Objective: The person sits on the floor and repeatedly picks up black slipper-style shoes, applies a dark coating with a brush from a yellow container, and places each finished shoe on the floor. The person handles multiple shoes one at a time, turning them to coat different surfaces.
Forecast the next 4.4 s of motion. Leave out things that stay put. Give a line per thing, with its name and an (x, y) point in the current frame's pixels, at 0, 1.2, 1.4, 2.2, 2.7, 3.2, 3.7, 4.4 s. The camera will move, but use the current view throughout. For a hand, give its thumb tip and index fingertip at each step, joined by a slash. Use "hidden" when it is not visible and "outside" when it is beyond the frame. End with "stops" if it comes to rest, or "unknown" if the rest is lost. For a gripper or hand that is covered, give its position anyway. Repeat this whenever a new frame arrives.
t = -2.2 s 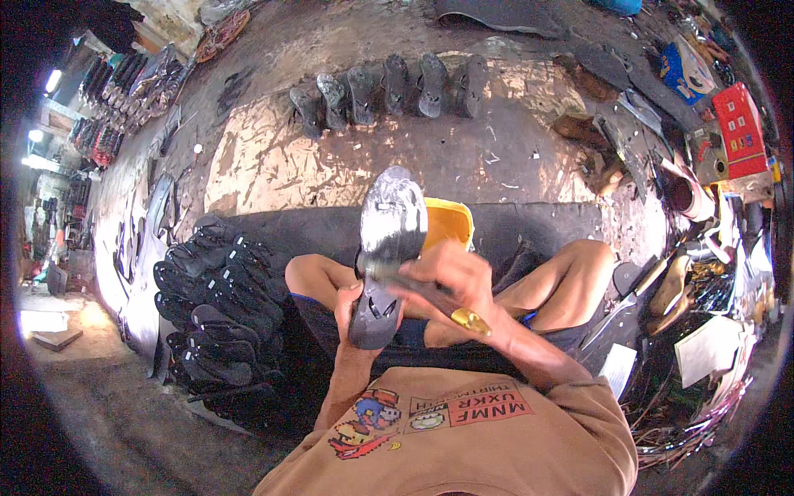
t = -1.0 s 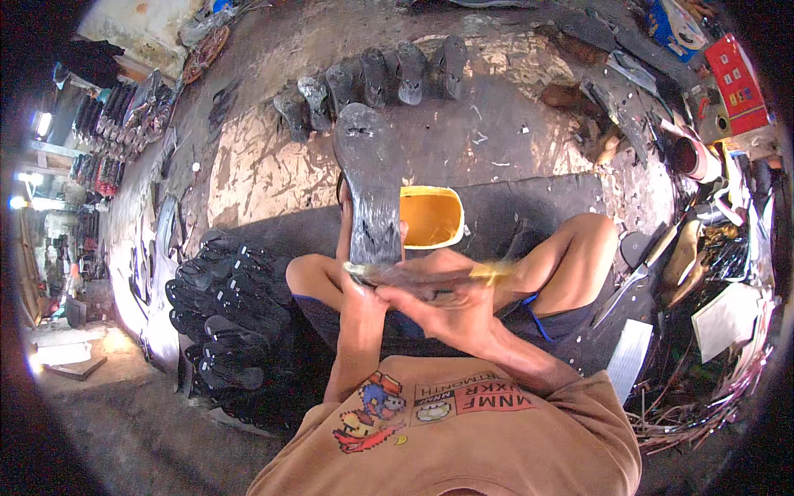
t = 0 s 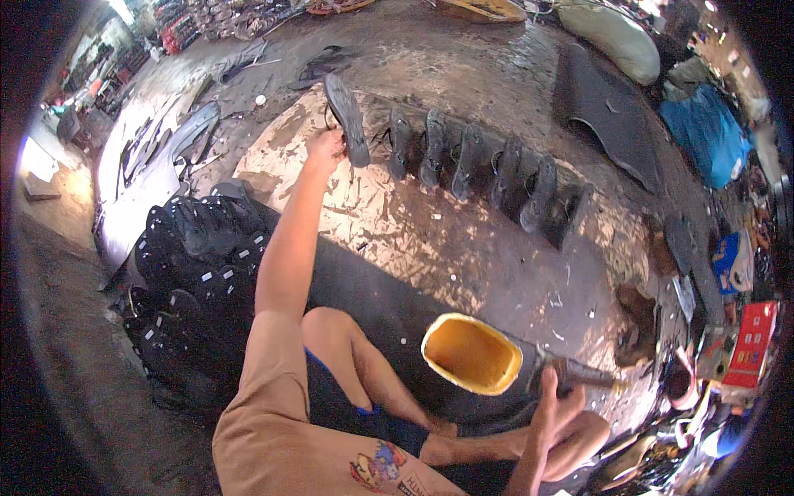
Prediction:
wide paintbrush with yellow-tipped handle: (576, 373) (563, 368) (555, 372) (531, 401) (617, 340) (516, 404) (485, 448) (637, 341)
black flip-flop: (346, 119) (374, 144) stops
black flip-flop: hidden (214, 316) (288, 315) (432, 382) (442, 392) (476, 358) (477, 341) (484, 396)
left hand: (349, 133)/(348, 131) (217, 309)/(212, 300) (284, 359)/(277, 345) (400, 398)/(436, 395) (400, 410)/(436, 380) (468, 384)/(470, 335) (458, 367)/(483, 330) (459, 403)/(479, 380)
right hand: (551, 374)/(565, 370) (550, 368)/(553, 363) (545, 373)/(552, 370) (497, 390)/(518, 380) (562, 355)/(577, 343) (487, 415)/(499, 399) (462, 429)/(484, 419) (599, 336)/(606, 332)

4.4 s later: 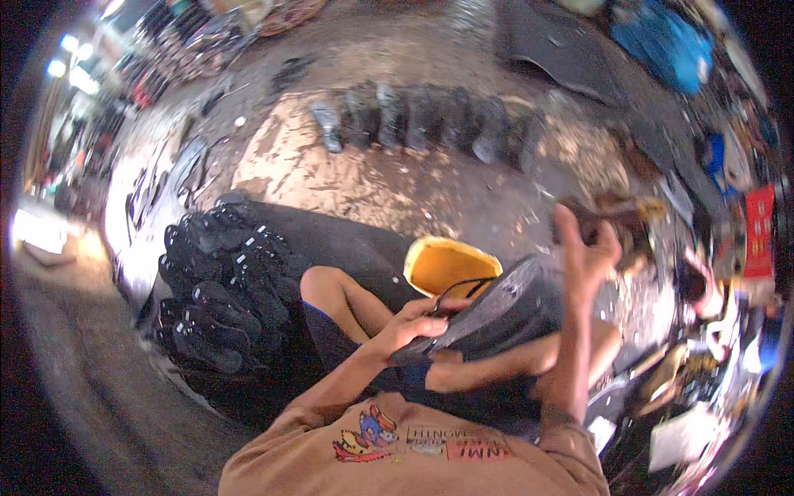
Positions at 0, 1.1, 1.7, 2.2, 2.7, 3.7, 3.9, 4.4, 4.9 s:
wide paintbrush with yellow-tipped handle: (602, 218) (495, 273) (502, 318) (514, 261) (568, 249) (511, 329) (481, 344) (628, 281) (627, 282)
black flip-flop: (471, 310) (305, 137) stops
black flip-flop: hidden (270, 302) (296, 267) (417, 302) (431, 315) (457, 282) (484, 277) (570, 129) hidden
left hand: (439, 311)/(459, 293) (275, 280)/(264, 290) (298, 313)/(286, 292) (369, 307)/(411, 297) (365, 321)/(409, 312) (412, 269)/(435, 241) (435, 271)/(456, 242) (547, 127)/(548, 121) (553, 160)/(552, 152)
right hand: (558, 221)/(568, 219) (491, 278)/(496, 271) (513, 304)/(517, 302) (487, 279)/(498, 264) (500, 265)/(516, 263) (485, 307)/(494, 302) (467, 340)/(473, 327) (610, 265)/(616, 269) (616, 273)/(614, 272)

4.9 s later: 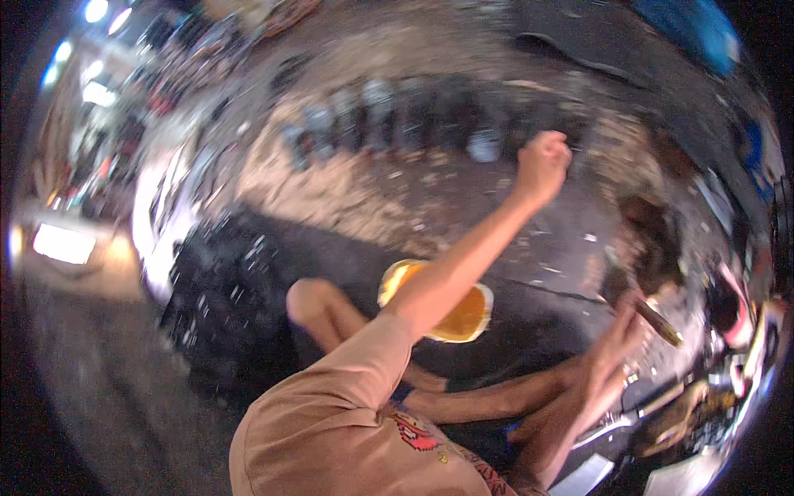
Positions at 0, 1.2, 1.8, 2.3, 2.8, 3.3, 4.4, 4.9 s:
wide paintbrush with yellow-tipped handle: (643, 310) (510, 344) (450, 284) (478, 314) (464, 354) (562, 337) (653, 326) (619, 309)
black flip-flop: hidden (310, 337) (391, 358) (393, 365) (400, 325) (400, 331) (614, 162) (616, 160)
left hand: (554, 148)/(552, 138) (319, 357)/(319, 339) (353, 350)/(390, 346) (342, 360)/(390, 342) (360, 318)/(391, 296) (362, 331)/(394, 303) (588, 135)/(582, 131) (298, 247)/(292, 246)
right hand: (628, 299)/(629, 292) (521, 329)/(523, 321) (403, 319)/(418, 307) (440, 322)/(468, 305) (385, 390)/(402, 376) (469, 338)/(483, 334) (627, 290)/(636, 284) (603, 302)/(616, 292)

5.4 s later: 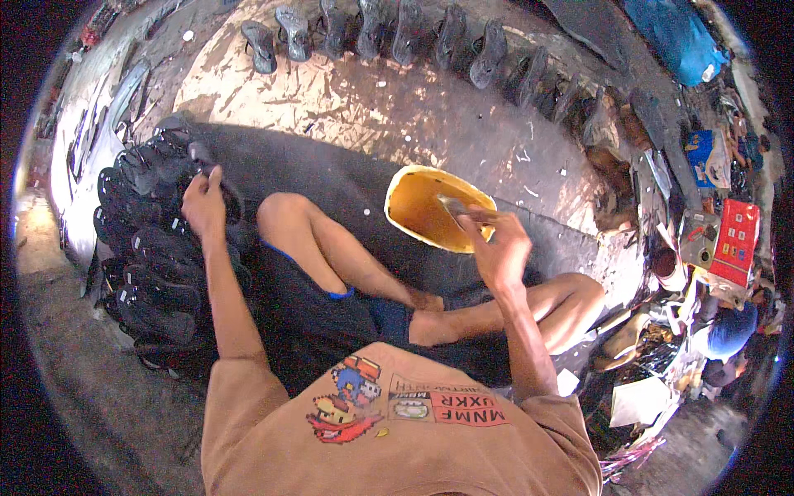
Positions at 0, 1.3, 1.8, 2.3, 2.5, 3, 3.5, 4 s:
wide paintbrush with yellow-tipped handle: (474, 217) (587, 212) (458, 338) (548, 241) (556, 257) (643, 181) (561, 246) (558, 202)
black flip-flop: (213, 184) (439, 252) (450, 200) (471, 185) (474, 182) (465, 281) (237, 65) (229, 60)
left hand: (216, 174)/(207, 183) (368, 263)/(417, 260) (405, 224)/(426, 199) (443, 192)/(447, 158) (430, 193)/(455, 164) (407, 283)/(433, 250) (228, 70)/(228, 70) (203, 168)/(200, 163)
right hand: (484, 213)/(489, 207) (527, 214)/(545, 208) (442, 326)/(458, 306) (475, 282)/(486, 265) (476, 279)/(497, 263) (593, 175)/(606, 175) (528, 237)/(542, 238) (559, 198)/(570, 206)

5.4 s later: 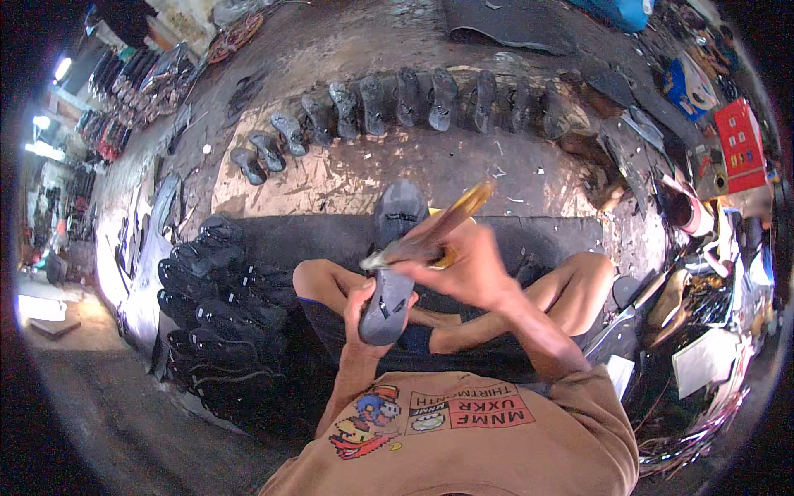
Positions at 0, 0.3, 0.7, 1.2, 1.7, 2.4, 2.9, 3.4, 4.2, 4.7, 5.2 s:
wide paintbrush with yellow-tipped handle: (428, 232) (433, 296) (525, 149) (442, 288) (451, 314) (549, 157) (508, 121) (540, 225) (479, 205) (523, 218) (505, 198)
black flip-flop: (393, 263) (394, 263) (418, 278) (414, 222) (410, 209) (424, 237) (397, 258) (229, 183) stops
black flip-flop: hidden hidden hidden hidden hidden hidden hidden hidden (180, 292) (262, 263) (378, 264)
left hand: (360, 284)/(389, 267) (360, 284)/(395, 278) (362, 290)/(406, 288) (386, 235)/(409, 217) (388, 227)/(396, 196) (383, 274)/(411, 244) (362, 279)/(375, 246) (228, 189)/(225, 189) (190, 278)/(182, 291) (261, 308)/(258, 296) (356, 295)/(374, 275)
right hand: (423, 240)/(434, 224) (417, 272)/(422, 251) (478, 180)/(493, 169) (414, 294)/(419, 278) (432, 289)/(446, 274) (491, 177)/(503, 170) (467, 157)/(482, 145) (515, 229)/(533, 231) (469, 212)/(480, 207) (517, 222)/(525, 217) (518, 178)/(504, 179)

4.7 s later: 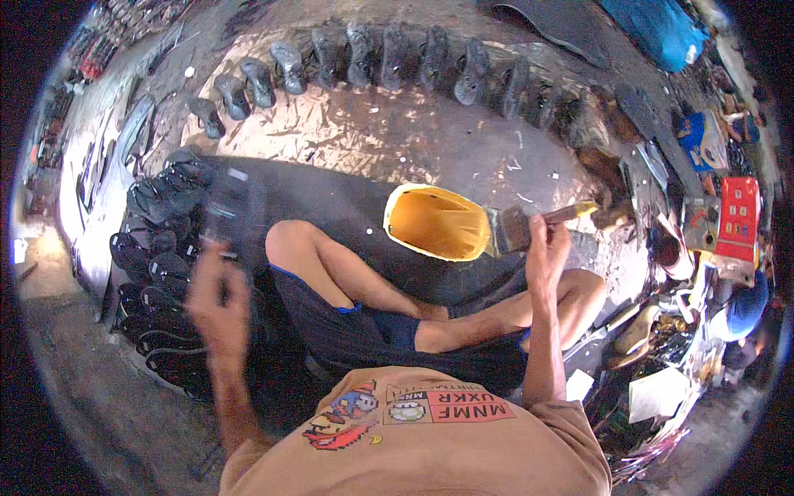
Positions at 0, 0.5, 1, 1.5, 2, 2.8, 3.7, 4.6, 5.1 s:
wide paintbrush with yellow-tipped handle: (536, 223) (540, 205) (457, 303) (613, 181) (451, 321) (429, 372) (606, 227) (464, 232) (487, 262)
black flip-flop: (232, 217) (381, 245) (407, 242) (417, 254) (436, 201) (456, 185) (299, 132) (259, 151) (259, 151)
black flip-flop: hidden hidden hidden hidden hidden hidden hidden (143, 205) (315, 269)
left hand: (225, 273)/(223, 257) (348, 278)/(369, 255) (349, 267)/(395, 270) (400, 305)/(409, 262) (406, 212)/(427, 185) (436, 212)/(437, 182) (279, 155)/(289, 143) (151, 202)/(131, 202) (311, 317)/(310, 289)
right hand: (530, 226)/(537, 222) (561, 190)/(542, 184) (438, 285)/(452, 262) (547, 184)/(555, 175) (431, 335)/(440, 304) (429, 357)/(438, 334) (574, 214)/(584, 205) (462, 234)/(466, 226) (504, 247)/(501, 247)

